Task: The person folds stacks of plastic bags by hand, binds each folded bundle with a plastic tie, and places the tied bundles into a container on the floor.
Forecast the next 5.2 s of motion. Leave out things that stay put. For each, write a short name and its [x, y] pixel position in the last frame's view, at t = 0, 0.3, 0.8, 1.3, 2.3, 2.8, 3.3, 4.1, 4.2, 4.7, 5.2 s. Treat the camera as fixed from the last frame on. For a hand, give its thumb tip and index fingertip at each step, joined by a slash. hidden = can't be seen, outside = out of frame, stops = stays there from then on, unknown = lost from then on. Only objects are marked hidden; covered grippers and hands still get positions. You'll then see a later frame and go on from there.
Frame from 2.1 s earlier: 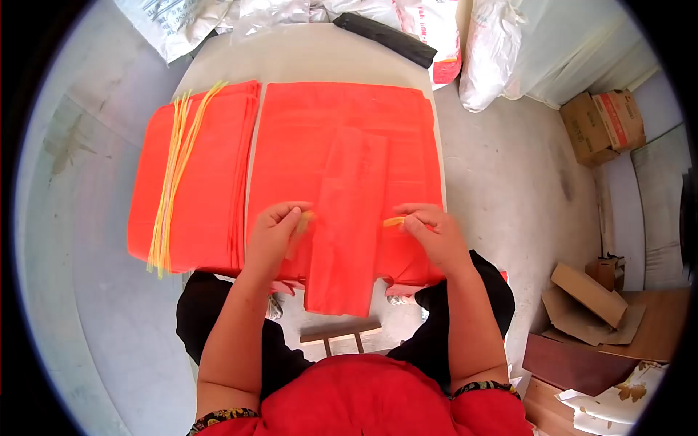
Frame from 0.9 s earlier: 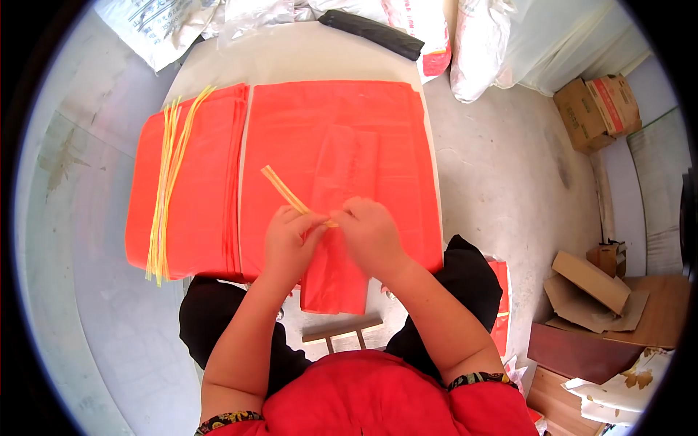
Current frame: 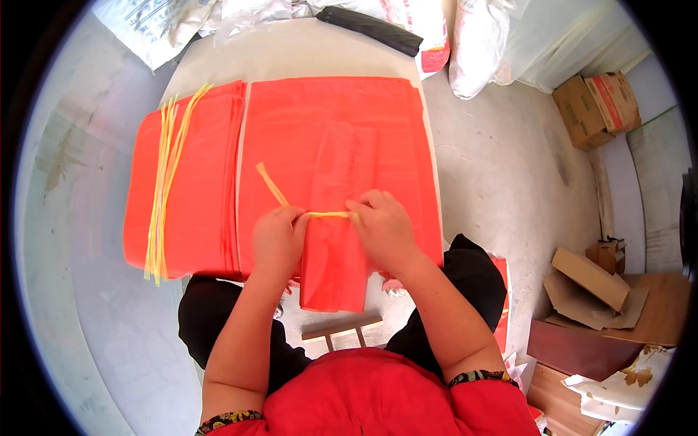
folded bundle of red plastic bags: [340, 211] [359, 219] [356, 219] [352, 212] [356, 212] [354, 204] [353, 212] [352, 221] [352, 221] [356, 225] [354, 227]
yellow plastic tie: [329, 215] [348, 221] [343, 222] [333, 223] [344, 221] [334, 206] [341, 225] [345, 227] stops
left hand: [305, 216]/[302, 215] [324, 226]/[322, 226] [316, 225]/[308, 231] [321, 224]/[323, 218] [337, 218]/[336, 221] [338, 226]/[335, 223] [334, 230]/[333, 232] [333, 226]/[336, 228] [330, 225]/[329, 227] [327, 230]/[319, 228] [328, 229]/[340, 227]
right hand: [355, 214]/[352, 204] [376, 210]/[372, 203] [364, 217]/[369, 219] [339, 224]/[346, 227] [350, 227]/[349, 218] [347, 226]/[336, 215] [346, 225]/[342, 216] [356, 230]/[349, 215] [359, 231]/[351, 217] [379, 232]/[387, 196] [371, 222]/[371, 188]

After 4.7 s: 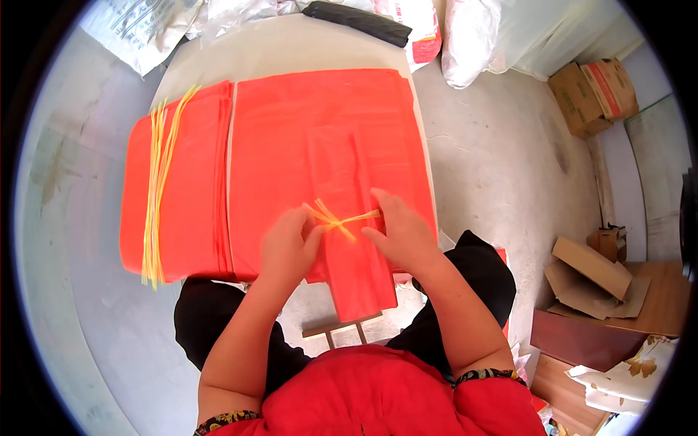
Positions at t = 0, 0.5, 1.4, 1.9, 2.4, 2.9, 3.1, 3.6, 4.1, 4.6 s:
folded bundle of red plastic bags: [347, 220] [341, 225] [364, 219] [495, 220] [546, 295] [514, 311] [507, 310] [515, 304] [510, 287] [510, 287]
yellow plastic tie: [338, 223] [337, 221] [352, 213] [463, 192] [521, 293] [494, 304] [491, 306] [490, 302] [488, 301] hidden
left hand: [317, 227]/[309, 225] [318, 227]/[331, 224] [301, 221]/[290, 199] [316, 236]/[304, 199] [310, 231]/[307, 198] [308, 229]/[306, 196] [309, 229]/[307, 197] [308, 229]/[305, 196] [310, 233]/[305, 199] [281, 239]/[273, 197]
right hand: [371, 227]/[378, 190] [360, 218]/[359, 182] [373, 243]/[369, 211] [482, 232]/[469, 193] [523, 312]/[521, 286] [501, 322]/[501, 307] [498, 324]/[506, 310] [483, 306]/[492, 290] [489, 299]/[500, 286] [436, 260]/[432, 230]

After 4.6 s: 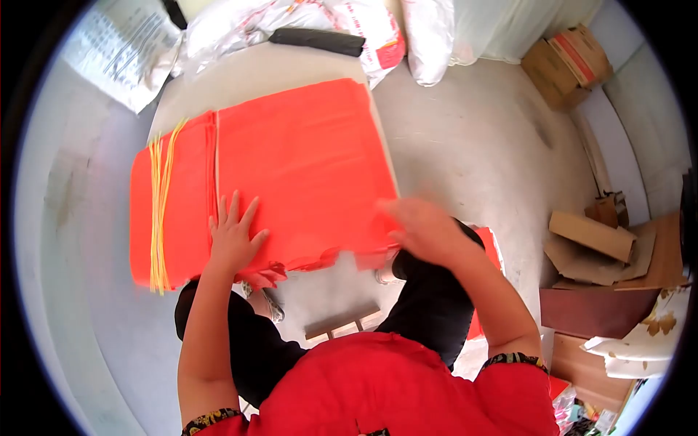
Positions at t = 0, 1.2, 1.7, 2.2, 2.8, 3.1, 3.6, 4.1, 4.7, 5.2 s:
batch of red plastic bags: hidden [286, 172] [283, 171] [282, 173] [275, 170] [272, 168] [272, 169] [276, 170] [278, 176] [281, 177]
left hand: [263, 235]/[253, 200] [278, 259]/[282, 241] [280, 250]/[278, 247] [281, 250]/[281, 241] [276, 237]/[280, 223] [277, 230]/[278, 219] [226, 201]/[222, 189] [229, 230]/[220, 215] [241, 268]/[250, 246] [256, 238]/[263, 222]
right hand: [396, 233]/[385, 205] [317, 251]/[312, 247] [303, 244]/[297, 232] [304, 245]/[295, 238] [294, 225]/[285, 220] [290, 224]/[279, 204] [301, 215]/[287, 204] [304, 205]/[298, 198] [296, 277]/[278, 254] [287, 279]/[269, 239]

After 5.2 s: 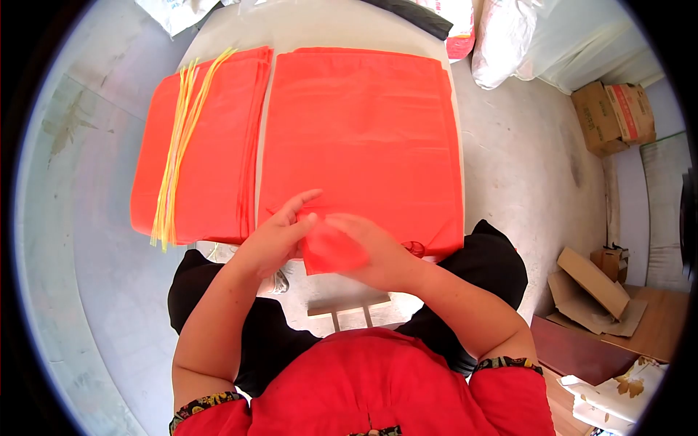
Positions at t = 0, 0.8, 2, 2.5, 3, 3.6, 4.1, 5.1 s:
batch of red plastic bags: [360, 148] [365, 147] [365, 150] [370, 148] [379, 144] [382, 148] [372, 146] [369, 149]
left hand: [314, 214]/[320, 195] [335, 181]/[345, 178] [350, 251]/[365, 223] [352, 243]/[355, 230] [347, 227]/[353, 226] [350, 245]/[353, 239] [355, 262]/[355, 247] [357, 237]/[361, 217]
right hand: [339, 269]/[329, 219] [360, 228]/[364, 188] [388, 251]/[391, 250] [391, 230]/[388, 225] [461, 196]/[464, 175] [470, 259]/[444, 252] [410, 217]/[392, 204] [397, 248]/[392, 240]

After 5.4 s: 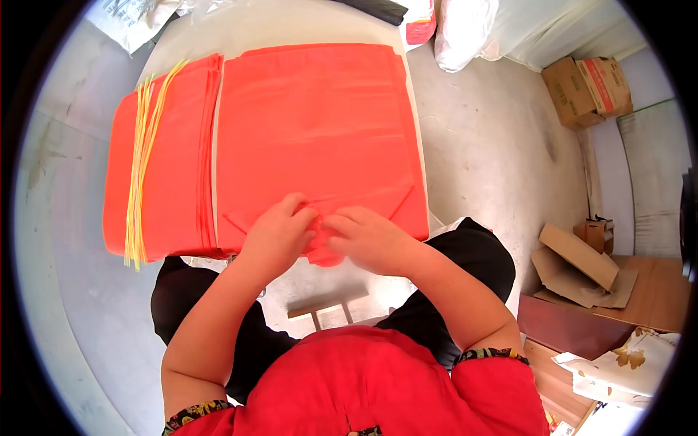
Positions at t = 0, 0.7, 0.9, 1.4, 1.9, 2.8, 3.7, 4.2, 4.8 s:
batch of red plastic bags: [316, 144] [314, 144] [313, 144] [313, 144] [312, 144] [313, 143] [310, 141] [306, 135] [314, 158]
left hand: [308, 233]/[311, 214] [304, 243]/[309, 221] [308, 241]/[306, 223] [312, 238]/[307, 221] [309, 223]/[302, 213] [287, 236]/[309, 208] [258, 223]/[251, 215] [256, 205]/[246, 201] [248, 214]/[237, 211]
right hand: [345, 247]/[339, 243] [335, 233]/[337, 228] [333, 239]/[336, 229] [332, 225]/[334, 216] [335, 246]/[324, 238] [345, 227]/[327, 208] [348, 199]/[349, 195] [376, 188]/[376, 156] [395, 194]/[396, 188]

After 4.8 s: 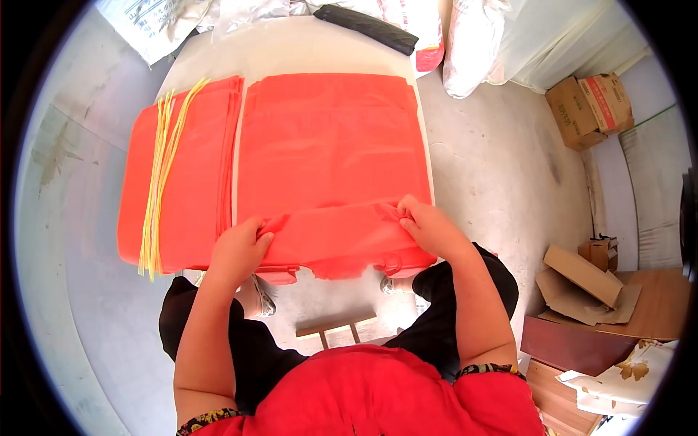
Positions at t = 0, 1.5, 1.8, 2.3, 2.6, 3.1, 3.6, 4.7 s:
batch of red plastic bags: [333, 185] [337, 198] [341, 199] [343, 197] [340, 197] [340, 197] [343, 208] [355, 195]
left hand: [269, 235]/[258, 231] [248, 215]/[247, 212] [260, 191]/[253, 184] [282, 222]/[276, 195] [274, 243]/[288, 206] [261, 236]/[278, 216] [274, 196]/[269, 174] [320, 239]/[322, 217]
right hand: [406, 221]/[407, 215] [422, 209]/[419, 200] [421, 213]/[417, 202] [412, 227]/[415, 198] [403, 246]/[389, 211] [421, 235]/[401, 215] [417, 191]/[419, 170] [412, 180]/[423, 160]

